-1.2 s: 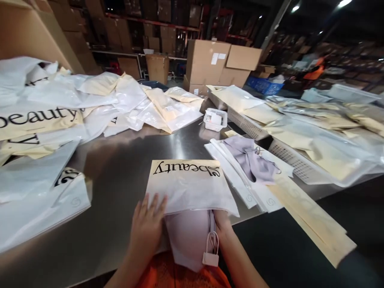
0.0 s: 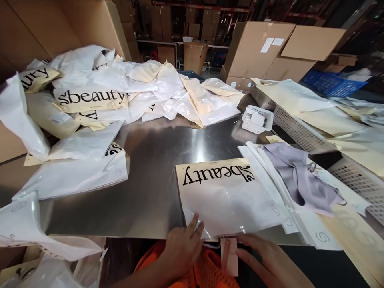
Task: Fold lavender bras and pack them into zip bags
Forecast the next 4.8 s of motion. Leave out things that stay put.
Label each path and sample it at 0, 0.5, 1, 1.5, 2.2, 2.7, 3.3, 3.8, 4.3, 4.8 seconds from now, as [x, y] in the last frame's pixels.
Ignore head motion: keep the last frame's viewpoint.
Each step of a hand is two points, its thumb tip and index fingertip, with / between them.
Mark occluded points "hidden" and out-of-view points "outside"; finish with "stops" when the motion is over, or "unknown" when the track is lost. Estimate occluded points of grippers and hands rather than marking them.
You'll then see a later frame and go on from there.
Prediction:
white and cream zip bag: [225, 198] [221, 201] [215, 195] [224, 191] [221, 194] [215, 175] [217, 172] [217, 174] [213, 180] [222, 184]
lavender bra: [216, 214] [216, 214] [216, 214] [226, 213] hidden hidden hidden hidden hidden hidden
left hand: [197, 237]/[203, 223] [196, 241]/[203, 226] [198, 234]/[202, 223] [197, 213]/[200, 201] [182, 219]/[196, 211] unknown
right hand: [235, 244]/[230, 236] [201, 180]/[194, 155] [244, 185]/[247, 177] [225, 255]/[226, 261] [246, 219]/[245, 224] [316, 198]/[316, 192] [299, 172]/[290, 165] [300, 182]/[291, 175] [312, 209]/[301, 194] [312, 219]/[300, 206]

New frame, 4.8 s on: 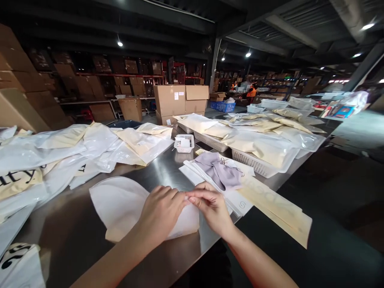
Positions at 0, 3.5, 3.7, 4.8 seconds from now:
white and cream zip bag: [21, 268] [38, 280] [77, 223] [121, 225]
left hand: [185, 197]/[184, 203] [73, 248]/[82, 249] [48, 244]/[62, 228] unknown

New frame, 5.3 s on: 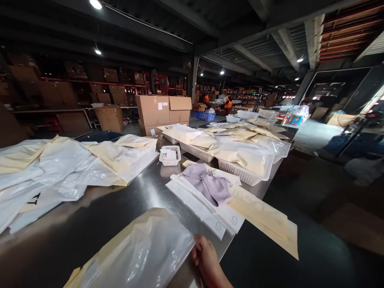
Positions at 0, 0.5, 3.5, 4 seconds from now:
white and cream zip bag: [138, 254] [142, 284] [157, 278] [134, 282]
right hand: [196, 235]/[198, 251] [183, 253]/[197, 241] [179, 203]/[178, 200] [164, 258]/[173, 264]

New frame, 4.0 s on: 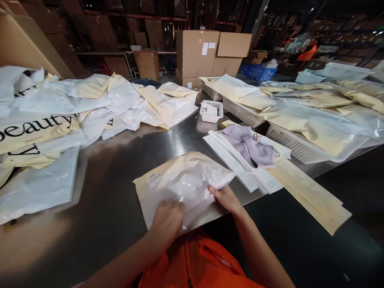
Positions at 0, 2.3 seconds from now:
white and cream zip bag: [183, 189] [159, 188]
left hand: [180, 211]/[181, 214] [135, 220]/[143, 221]
right hand: [208, 184]/[211, 191] [213, 167]/[209, 163]

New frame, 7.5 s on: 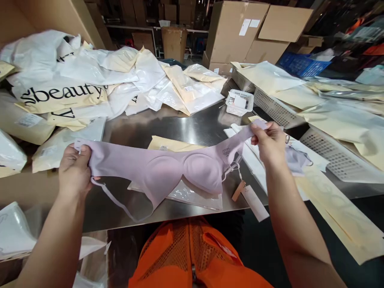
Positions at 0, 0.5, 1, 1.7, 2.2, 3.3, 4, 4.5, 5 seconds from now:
lavender bra: [182, 172] [176, 170] [177, 167] [178, 165] [183, 169] [183, 172] [183, 170] [192, 166] [185, 173]
right hand: [247, 124]/[257, 130] [217, 164]/[217, 162] [197, 179]/[200, 162] [192, 178]/[192, 182] [204, 180]/[204, 172] [223, 172]/[222, 172] [209, 195]/[210, 203] [223, 194]/[220, 187] [215, 200]/[207, 196]

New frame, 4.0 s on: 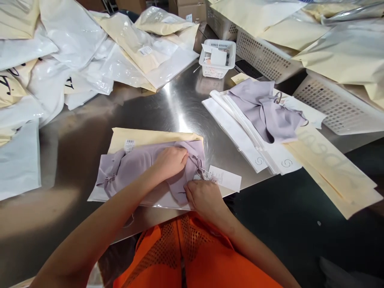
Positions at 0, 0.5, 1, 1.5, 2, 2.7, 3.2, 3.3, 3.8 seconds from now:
lavender bra: [153, 168] [152, 168] [154, 172] [152, 170] [157, 164] [156, 166] [117, 178] [103, 188] [136, 177]
left hand: [185, 153]/[182, 160] [138, 170]/[143, 182] [99, 186]/[100, 192] [114, 163]/[104, 161] [103, 156]/[99, 162] [106, 151]/[103, 156] outside outside [123, 169]/[129, 157]
right hand: [189, 190]/[191, 198] [196, 198]/[192, 188] [184, 210]/[176, 205] [201, 141]/[197, 140] [263, 92]/[257, 99] [279, 83]/[267, 82] [184, 112]/[182, 99] [143, 152]/[144, 124] [202, 160]/[208, 144]

